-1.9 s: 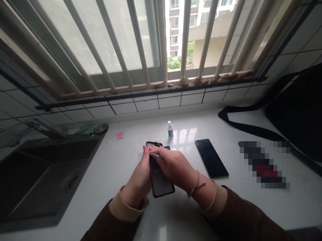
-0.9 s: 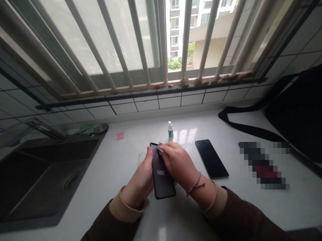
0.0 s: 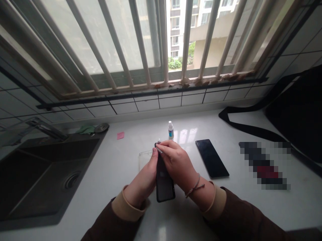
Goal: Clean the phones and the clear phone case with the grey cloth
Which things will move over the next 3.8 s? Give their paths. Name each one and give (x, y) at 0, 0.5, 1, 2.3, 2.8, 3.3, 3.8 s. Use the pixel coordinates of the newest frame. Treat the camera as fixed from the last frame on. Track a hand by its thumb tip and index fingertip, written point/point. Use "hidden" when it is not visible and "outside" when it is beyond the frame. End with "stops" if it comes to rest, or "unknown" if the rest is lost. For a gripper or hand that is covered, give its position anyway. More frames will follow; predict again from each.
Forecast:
black-rimmed translucent phone case: (164, 173) (160, 170) (146, 161) (152, 165) (153, 167) (147, 160) (154, 168)
grey cloth: (159, 149) (155, 157) (147, 169) (170, 143) (152, 155) (146, 173) (153, 152)
left hand: (158, 148)/(170, 147) (150, 145)/(166, 145) (138, 143)/(155, 147) (147, 144)/(163, 149) (149, 146)/(162, 146) (139, 142)/(154, 146) (149, 145)/(160, 147)
right hand: (162, 150)/(153, 147) (156, 156)/(146, 155) (148, 173)/(141, 176) (174, 134)/(167, 135) (154, 162)/(145, 162) (150, 170)/(144, 172) (159, 156)/(149, 154)

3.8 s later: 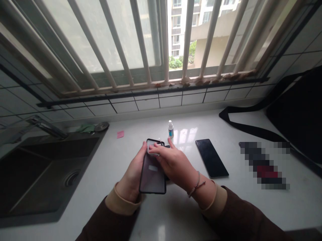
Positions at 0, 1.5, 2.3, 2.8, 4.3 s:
black-rimmed translucent phone case: (153, 167) (154, 170) (145, 160) (149, 162) (152, 166)
grey cloth: (153, 151) (158, 146) (152, 167) (145, 160) (155, 152)
left hand: (148, 145)/(160, 146) (151, 145)/(165, 147) (135, 142)/(151, 145) (143, 143)/(157, 145) (148, 144)/(160, 144)
right hand: (158, 155)/(149, 153) (163, 149)/(154, 145) (155, 161)/(149, 164) (154, 165)/(144, 164) (159, 156)/(151, 154)

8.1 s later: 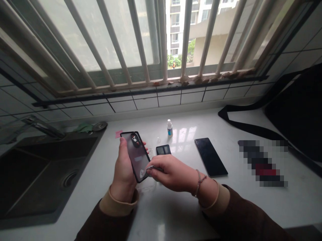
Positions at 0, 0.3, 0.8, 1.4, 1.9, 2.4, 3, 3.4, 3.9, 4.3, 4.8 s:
black-rimmed translucent phone case: (137, 156) (139, 160) (152, 160) (187, 154) (187, 158) stops
grey cloth: (145, 171) (154, 160) (153, 158) (183, 149) (183, 153) (188, 144) (200, 148) (199, 145) (200, 144) (204, 138) (210, 128)
large black phone: (211, 157) (211, 157) (211, 157) (211, 157) (211, 157) (211, 157) (211, 157) (211, 162) (209, 160) (206, 152) (209, 143)
left hand: (123, 137)/(139, 140) (130, 140)/(148, 142) (143, 142)/(151, 140) (165, 153)/(165, 151) (172, 163)/(173, 160) (174, 168)/(175, 165) (174, 167)/(176, 163) stops
right hand: (148, 173)/(145, 176) (156, 155)/(150, 162) (156, 151)/(152, 156) (186, 146)/(187, 152) (185, 150)/(186, 153) (194, 142)/(194, 145) (201, 144)/(201, 148) (198, 143)/(201, 145) (201, 137)/(201, 142) (205, 130)/(204, 135) (212, 119)/(209, 123)

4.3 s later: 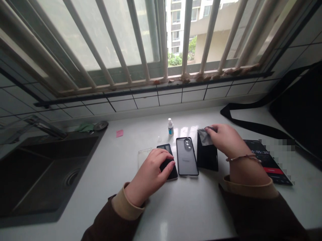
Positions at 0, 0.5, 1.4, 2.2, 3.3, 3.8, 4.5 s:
grey cloth: (205, 137) (211, 126) (189, 132) (185, 134) (183, 130) (156, 142) (141, 169)
large black phone: (207, 151) (210, 142) (188, 150) (183, 154) (159, 171) (161, 172) (141, 155)
left hand: (173, 163)/(175, 161) (174, 165)/(177, 161) (177, 180)/(180, 159) (171, 163)/(175, 157) (153, 147)/(180, 164) (156, 149)/(175, 151) (132, 144)/(151, 144)
right hand: (206, 129)/(205, 134) (213, 117)/(211, 122) (190, 122)/(187, 128) (185, 125)/(181, 130) (188, 126)/(183, 125) (164, 150)/(153, 143) (152, 182)/(139, 180)

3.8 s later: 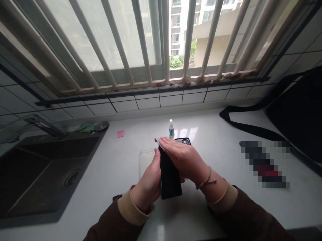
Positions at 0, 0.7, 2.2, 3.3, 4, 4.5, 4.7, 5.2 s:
grey cloth: (160, 143) (146, 169) (153, 149) (170, 137) (169, 135) (155, 153) (155, 159) (153, 163)
large black phone: (169, 170) (146, 155) (157, 157) (169, 165) (165, 164) (147, 151) (138, 148) (127, 150)
left hand: (160, 149)/(178, 151) (136, 144)/(154, 145) (143, 145)/(163, 144) (169, 153)/(176, 148) (160, 147)/(166, 145) (137, 144)/(147, 138) (128, 143)/(140, 137) (109, 147)/(124, 136)
right hand: (168, 150)/(157, 143) (156, 181)/(144, 179) (161, 160)/(151, 151) (178, 142)/(169, 135) (174, 141)/(168, 133) (162, 159)/(153, 152) (161, 162)/(152, 157) (157, 165)/(149, 159)

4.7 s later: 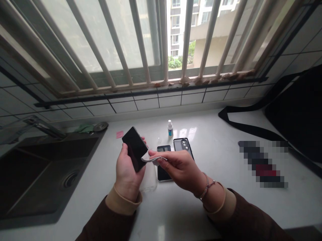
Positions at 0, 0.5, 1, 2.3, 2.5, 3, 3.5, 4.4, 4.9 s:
grey cloth: (152, 159) (150, 164) (146, 175) (146, 170) (145, 177) (165, 141) (149, 157) (145, 164) (151, 149)
large black phone: (136, 149) (125, 151) (136, 153) (133, 152) (139, 154) (163, 167) (153, 160) (142, 153) (155, 155)
left hand: (126, 144)/(138, 138) (107, 148)/(122, 136) (121, 145)/(138, 140) (117, 147)/(134, 141) (124, 145)/(141, 144) (157, 148)/(172, 152) (142, 144)/(160, 144) (122, 147)/(147, 145) (143, 143)/(160, 142)
right hand: (158, 162)/(149, 158) (154, 165)/(146, 160) (150, 172)/(141, 172) (149, 175)/(140, 171) (148, 178)/(141, 178) (170, 145)/(163, 138) (156, 169)/(144, 165) (143, 196)/(139, 166) (148, 177)/(147, 149)

